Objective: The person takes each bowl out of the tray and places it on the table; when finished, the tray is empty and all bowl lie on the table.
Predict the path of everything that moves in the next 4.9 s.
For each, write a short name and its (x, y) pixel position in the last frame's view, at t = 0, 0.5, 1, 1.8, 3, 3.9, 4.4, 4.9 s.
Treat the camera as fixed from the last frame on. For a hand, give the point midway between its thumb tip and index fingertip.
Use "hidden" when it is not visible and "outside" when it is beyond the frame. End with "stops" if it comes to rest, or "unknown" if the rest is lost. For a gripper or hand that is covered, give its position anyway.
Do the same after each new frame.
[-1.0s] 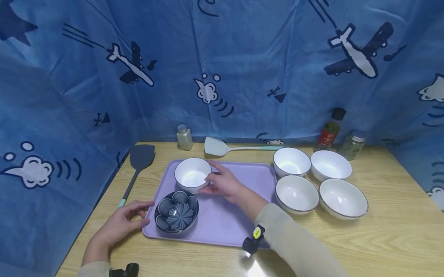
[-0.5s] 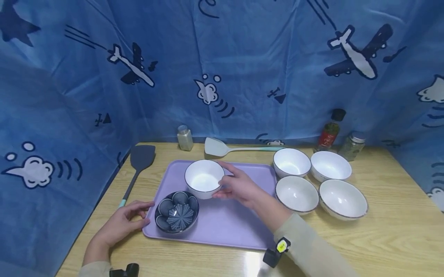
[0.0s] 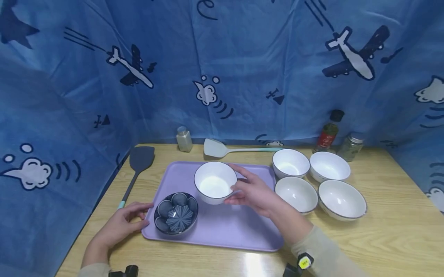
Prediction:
white bowl with dark rim: (215, 182) (226, 192) (250, 210) (294, 237) (308, 237) (309, 232) stops
right hand: (230, 174) (242, 183) (262, 197) (305, 219) (316, 221) (311, 207) (276, 198) (240, 193)

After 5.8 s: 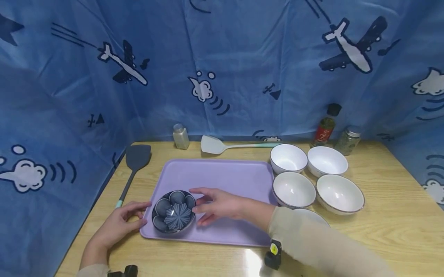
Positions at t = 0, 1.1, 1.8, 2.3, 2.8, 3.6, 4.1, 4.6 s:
dark blue flower-patterned bowl: (174, 212) (185, 209) (221, 212) (263, 224) (317, 232) (373, 235) (364, 237) (363, 241)
right hand: (193, 197) (200, 194) (234, 195) (273, 204) (319, 207) (367, 210) (360, 214) (359, 217)

